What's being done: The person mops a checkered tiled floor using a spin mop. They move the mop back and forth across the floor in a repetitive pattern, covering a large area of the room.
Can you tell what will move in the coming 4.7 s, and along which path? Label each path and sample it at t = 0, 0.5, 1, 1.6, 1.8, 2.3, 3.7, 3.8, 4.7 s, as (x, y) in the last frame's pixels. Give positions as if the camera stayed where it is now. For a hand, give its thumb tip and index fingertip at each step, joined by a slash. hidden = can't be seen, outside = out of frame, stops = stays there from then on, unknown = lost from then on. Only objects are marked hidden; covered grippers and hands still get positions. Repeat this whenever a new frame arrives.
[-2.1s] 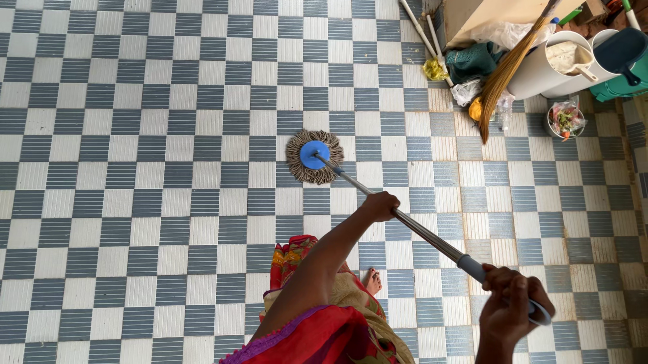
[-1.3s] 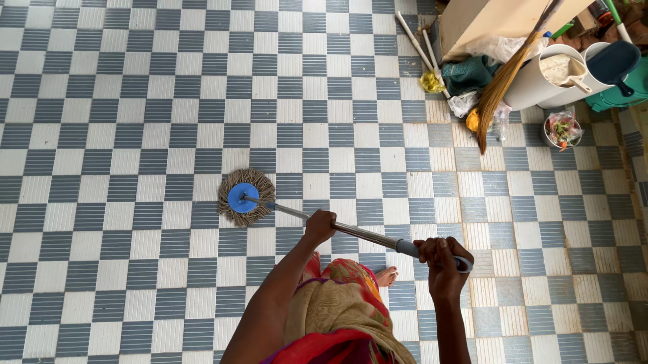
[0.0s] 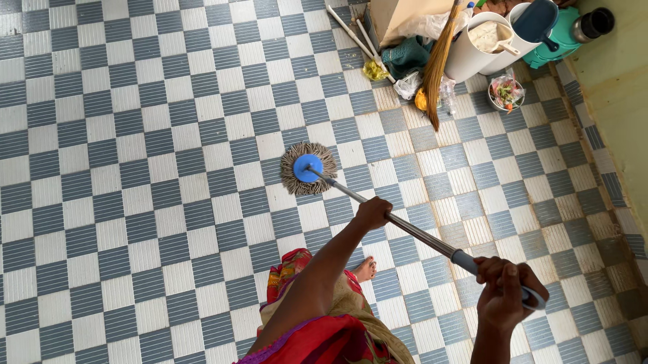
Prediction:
spin mop with blue head and metal handle: (397, 220) (355, 225) (374, 214) (440, 216) (448, 222) (415, 222) (465, 276) (466, 287) (406, 268)
left hand: (389, 217)/(386, 216) (348, 222)/(344, 221) (361, 213)/(357, 212) (423, 211)/(416, 211) (430, 220)/(426, 218) (400, 220)/(396, 219) (454, 270)/(445, 265) (447, 280)/(445, 276) (396, 261)/(389, 257)
right hand: (510, 262)/(501, 288) (459, 231)/(457, 250) (481, 216)/(480, 237) (562, 255)/(552, 279) (587, 264)/(574, 289) (538, 247)/(534, 268) outside outside (515, 356)/outside

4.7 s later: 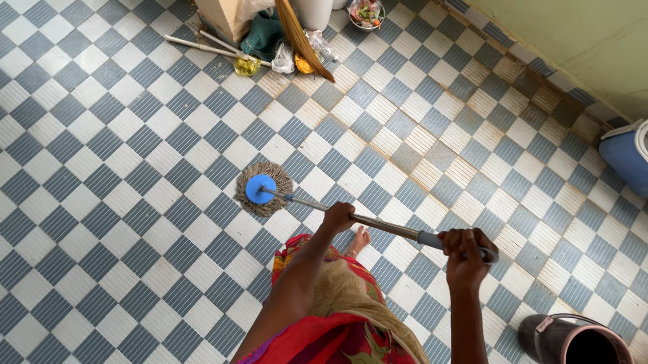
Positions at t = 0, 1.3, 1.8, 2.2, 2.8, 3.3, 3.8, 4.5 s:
spin mop with blue head and metal handle: (360, 219) (465, 238) (423, 212) (404, 192) (450, 167) (467, 168) (426, 158) (418, 135)
left hand: (358, 216)/(351, 217) (449, 237)/(444, 233) (407, 209)/(404, 209) (383, 193)/(382, 193) (434, 167)/(422, 169) (445, 175)/(441, 174) (411, 165)/(407, 165) (404, 144)/(393, 145)
right hand: (467, 232)/(464, 251) (613, 307)/(589, 331) (546, 240)/(542, 260) (514, 185)/(517, 204) (568, 181)/(556, 201) (594, 189)/(582, 211) (542, 168)/(533, 186) (524, 130)/(515, 152)

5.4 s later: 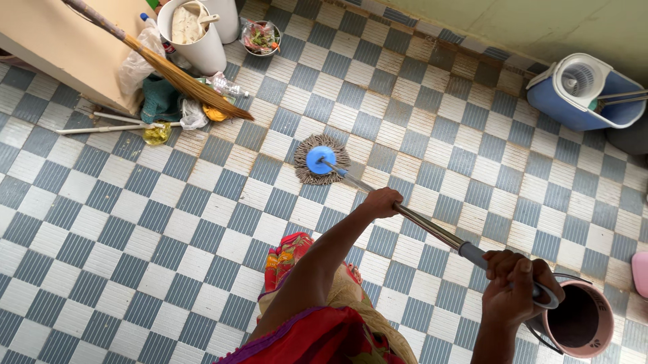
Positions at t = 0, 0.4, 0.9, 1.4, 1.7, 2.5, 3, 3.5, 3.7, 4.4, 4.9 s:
spin mop with blue head and metal handle: (406, 212) (373, 219) (391, 221) (460, 248) (466, 253) (429, 247) (488, 279) (471, 279) (447, 274) (405, 288) (455, 330)
left hand: (403, 211)/(397, 206) (365, 215)/(361, 214) (375, 212)/(373, 211) (443, 235)/(438, 234) (446, 243)/(441, 240) (407, 234)/(405, 233) (469, 263)/(460, 261) (455, 266)/(445, 264) (431, 262)/(426, 259) (391, 267)/(388, 265) (449, 303)/(433, 298)
right hand: (525, 258)/(511, 282) (485, 251)/(479, 272) (506, 260)/(497, 281) (591, 321)/(572, 344) (623, 330)/(606, 354) (572, 303)/(560, 323) outside outside (593, 360)/outside outside outside

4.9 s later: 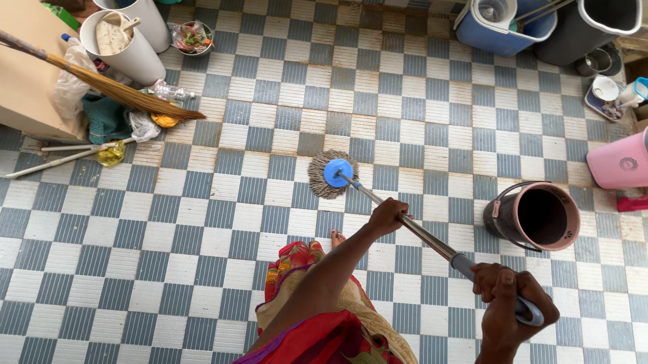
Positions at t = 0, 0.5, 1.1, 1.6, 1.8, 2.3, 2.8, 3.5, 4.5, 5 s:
spin mop with blue head and metal handle: (410, 223) (423, 239) (366, 232) (393, 233) (421, 236) (457, 253) (434, 252) (419, 246) (489, 236) (455, 234)
left hand: (413, 217)/(398, 218) (417, 238)/(411, 237) (356, 224)/(355, 226) (389, 222)/(379, 227) (419, 227)/(405, 230) (445, 252)/(439, 245) (426, 251)/(416, 247) (403, 240)/(399, 236) (471, 236)/(465, 229) (441, 233)/(436, 228)
right hand: (509, 266)/(495, 299) (555, 295)/(540, 326) (477, 252)/(471, 272) (520, 263)/(511, 291) (556, 283)/(536, 310) (617, 326)/(586, 349) (598, 293)/(583, 321) (561, 260)/(551, 282) outside (636, 251)/(616, 273)

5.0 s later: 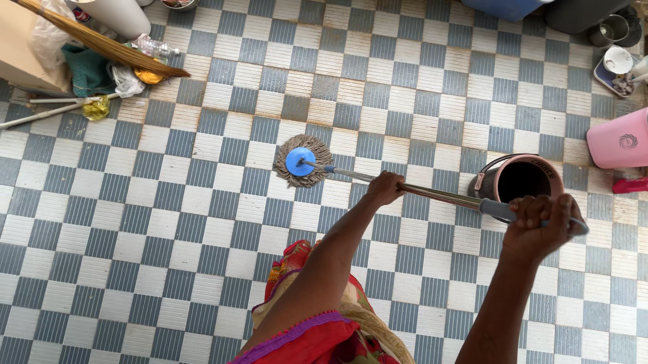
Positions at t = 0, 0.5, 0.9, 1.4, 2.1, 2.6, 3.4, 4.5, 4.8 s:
spin mop with blue head and metal handle: (409, 188) (354, 188) (358, 194) (403, 197) (404, 218) (344, 224) (419, 228) (374, 194) (374, 202)
left hand: (405, 193)/(400, 187) (355, 191)/(347, 191) (359, 192)/(353, 193) (406, 191)/(397, 194) (406, 220)/(398, 219) (347, 224)/(340, 224) (421, 229)/(414, 224) (375, 192)/(367, 194) (376, 204)/(365, 201)
right hand: (569, 197)/(547, 221) (470, 163)/(462, 186) (483, 175)/(471, 197) (540, 213)/(536, 223) (583, 251)/(553, 268) (473, 224)/(458, 247) (599, 313)/(553, 311) (481, 193)/(462, 199) (473, 218)/(452, 213)

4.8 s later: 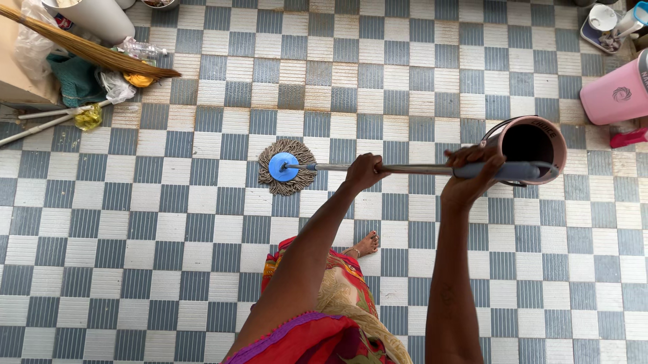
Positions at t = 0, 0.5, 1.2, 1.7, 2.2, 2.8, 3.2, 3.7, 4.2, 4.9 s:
spin mop with blue head and metal handle: (389, 169) (388, 186) (344, 184) (404, 180) (415, 192) (342, 198) (358, 193) (410, 182) (421, 186) (357, 190)
left hand: (388, 175)/(376, 173) (386, 192)/(379, 189) (339, 183)/(336, 186) (402, 178)/(395, 182) (414, 196)/(408, 195) (338, 202)/(333, 201) (349, 193)/(346, 196) (410, 179)/(402, 184) (415, 188)/(409, 190) (354, 193)/(348, 194)
right hand: (498, 160)/(475, 162) (484, 178)/(480, 192) (414, 161)/(413, 178) (502, 171)/(498, 186) (529, 193)/(520, 209) (408, 178)/(411, 194) (448, 178)/(434, 193) (535, 201)/(504, 208) (587, 221)/(594, 216) (476, 175)/(476, 177)

